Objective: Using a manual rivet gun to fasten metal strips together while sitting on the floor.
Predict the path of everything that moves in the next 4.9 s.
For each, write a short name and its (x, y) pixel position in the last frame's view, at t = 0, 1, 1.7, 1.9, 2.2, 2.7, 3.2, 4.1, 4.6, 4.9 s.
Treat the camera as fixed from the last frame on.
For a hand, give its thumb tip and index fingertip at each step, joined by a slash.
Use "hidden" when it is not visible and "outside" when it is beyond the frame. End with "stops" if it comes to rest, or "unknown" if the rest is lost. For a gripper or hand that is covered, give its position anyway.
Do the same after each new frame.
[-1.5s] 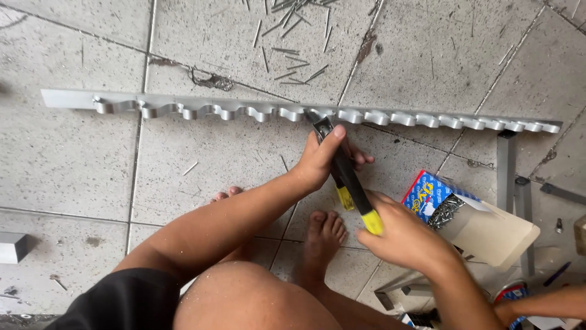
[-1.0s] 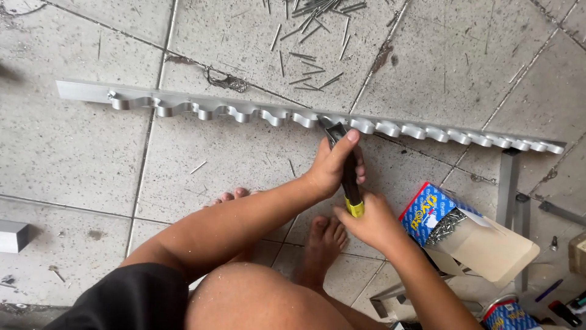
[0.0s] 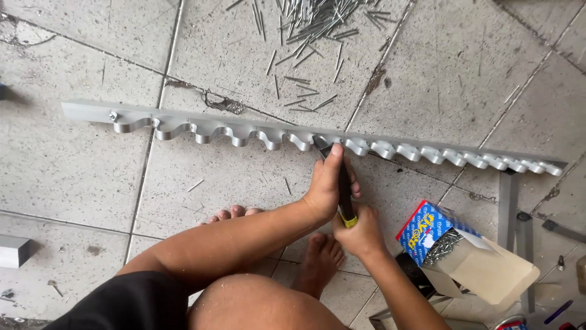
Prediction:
black rivet gun with yellow grips: (342, 182) (345, 188) (420, 226) (402, 226) (398, 260) (358, 278) (355, 269) (362, 274) (362, 268) (364, 253)
silver blind rivet: hidden hidden hidden hidden hidden hidden (458, 240) (392, 258) (378, 262) (380, 252)
left hand: (336, 145)/(350, 181) (346, 151)/(351, 186) (451, 267)/(415, 245) (429, 279)/(397, 253) (383, 299)/(397, 280) (332, 288)/(336, 281) (331, 266)/(332, 258) (342, 257)/(345, 254) (328, 257)/(330, 259) (328, 244)/(331, 248)
right hand: (338, 215)/(344, 225) (344, 217)/(350, 233) (361, 250)/(370, 227) (395, 318)/(377, 282) (381, 319)/(366, 306) (477, 260)/(480, 249) (461, 249)/(462, 243) (408, 269)/(420, 277) (392, 259)/(384, 261) (389, 247)/(398, 252)

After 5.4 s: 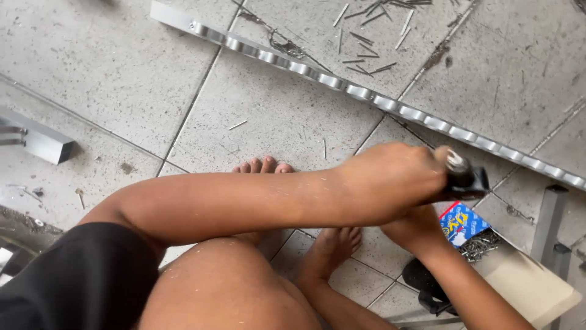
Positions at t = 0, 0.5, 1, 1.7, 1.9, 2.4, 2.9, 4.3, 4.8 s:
black rivet gun with yellow grips: (461, 185) (380, 156) (361, 156) (375, 145) (372, 143) (375, 146) (385, 149) (379, 144) (380, 144)
left hand: (405, 181)/(414, 185) (403, 136)/(401, 144) (377, 132)/(375, 143) (373, 110)/(370, 143) (371, 108)/(367, 138) (351, 120)/(370, 154) (381, 124)/(377, 157) (386, 120)/(386, 160) (378, 112)/(383, 154)
right hand: (367, 236)/(382, 217) (354, 239)/(351, 191) (349, 219)/(359, 212) (381, 208)/(394, 211) (377, 208)/(387, 212) (408, 205)/(431, 170) (375, 204)/(391, 208) (372, 192)/(387, 193) (373, 195)/(385, 187)

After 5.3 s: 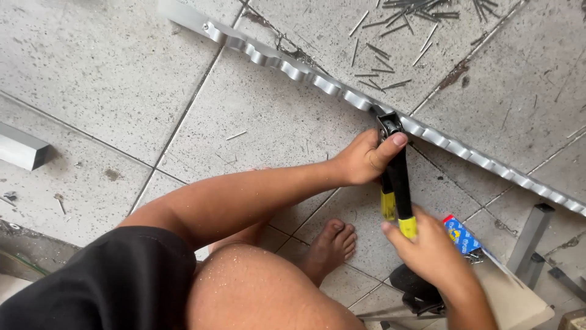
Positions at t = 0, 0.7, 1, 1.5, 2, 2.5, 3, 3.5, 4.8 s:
black rivet gun with yellow grips: (395, 165) (395, 149) (447, 176) (403, 248) (404, 248) (401, 245) (402, 251) (398, 251) (370, 158)
silver blind rivet: hidden hidden hidden hidden hidden (483, 247) (485, 247) (447, 219) hidden
left hand: (400, 136)/(390, 166) (420, 128)/(409, 168) (449, 215)/(430, 188) (362, 260)/(377, 237) (362, 262)/(377, 238) (359, 259)/(375, 237) (355, 248)/(375, 236) (349, 245)/(371, 235) (384, 158)/(374, 161)
right hand: (391, 230)/(396, 216) (373, 193)/(387, 203) (404, 257)/(398, 233) unknown

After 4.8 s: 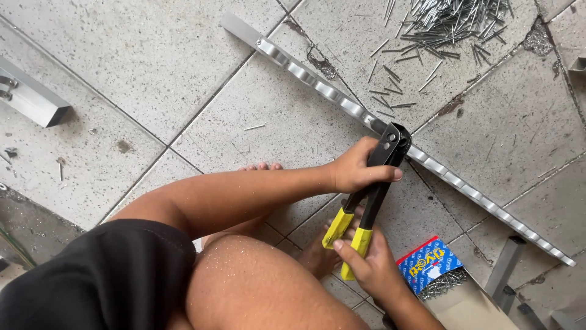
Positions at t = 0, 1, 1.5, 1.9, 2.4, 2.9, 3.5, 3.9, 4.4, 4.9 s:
black rivet gun with yellow grips: (380, 174) (405, 172) (399, 166) (389, 171) (387, 171) (387, 176) (392, 180) (386, 167) (388, 174) (389, 171)
left hand: (395, 175)/(384, 177) (414, 161)/(401, 177) (407, 165)/(389, 184) (414, 140)/(408, 172) (411, 142)/(402, 175) (400, 135)/(398, 170) (409, 143)/(399, 178) (406, 132)/(397, 170) (404, 136)/(397, 167) (417, 145)/(408, 169)
right hand: (340, 247)/(352, 210) (416, 233)/(411, 219) (392, 207)/(402, 218) (385, 219)/(400, 204) (372, 212)/(385, 215) (367, 232)/(382, 220) (393, 264)/(393, 234) (363, 205)/(373, 212) (377, 236)/(383, 217) (367, 204)/(370, 208)

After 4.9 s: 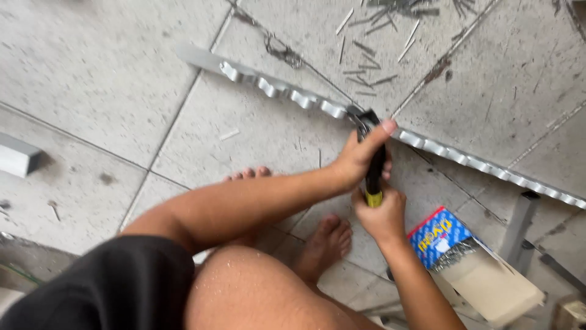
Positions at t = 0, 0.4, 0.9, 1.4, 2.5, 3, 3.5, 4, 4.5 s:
black rivet gun with yellow grips: (374, 154) (442, 214) (440, 215) (423, 235) (397, 255) (378, 168) (349, 166) (394, 158) (393, 159)
aluminium bar with wavy metal strip: (377, 125) (377, 125) (377, 125) (377, 125) (377, 125) (377, 125) (377, 125) (409, 149) (424, 140)
left hand: (392, 125)/(391, 150) (410, 249)/(426, 216) (417, 270)/(426, 240) (390, 273)/(403, 243) (351, 266)/(374, 245) (407, 184)/(391, 170) (359, 146)/(356, 158) (403, 147)/(389, 175) (405, 157)/(392, 180)
right hand: (359, 190)/(364, 193) (397, 285)/(389, 264) unknown

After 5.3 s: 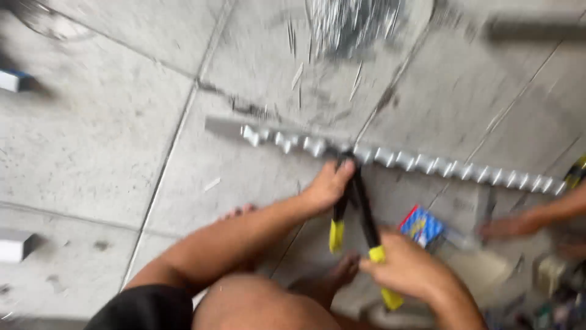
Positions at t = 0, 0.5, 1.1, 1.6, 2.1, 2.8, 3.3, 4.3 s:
black rivet gun with yellow grips: (350, 191) (354, 178) (358, 184) (399, 215) (324, 255) (363, 278) (359, 270) (334, 174)
aluminium bar with wavy metal strip: (380, 157) (391, 137) (409, 155) (390, 129) stops
silver blind rivet: hidden hidden hidden hidden hidden (400, 253) (377, 236) hidden
left hand: (351, 161)/(359, 186) (352, 163)/(350, 178) (366, 165)/(369, 179) (399, 255)/(400, 233) (325, 290)/(320, 259) (342, 292)/(347, 270) (333, 289)/(340, 262) (333, 182)/(327, 185)
right hand: (353, 262)/(358, 261) (348, 261)/(353, 251) (325, 220)/(340, 223) (431, 320)/(420, 302) (438, 257)/(444, 255) (408, 254)/(406, 247) (386, 237)/(383, 231) (337, 251)/(339, 228)

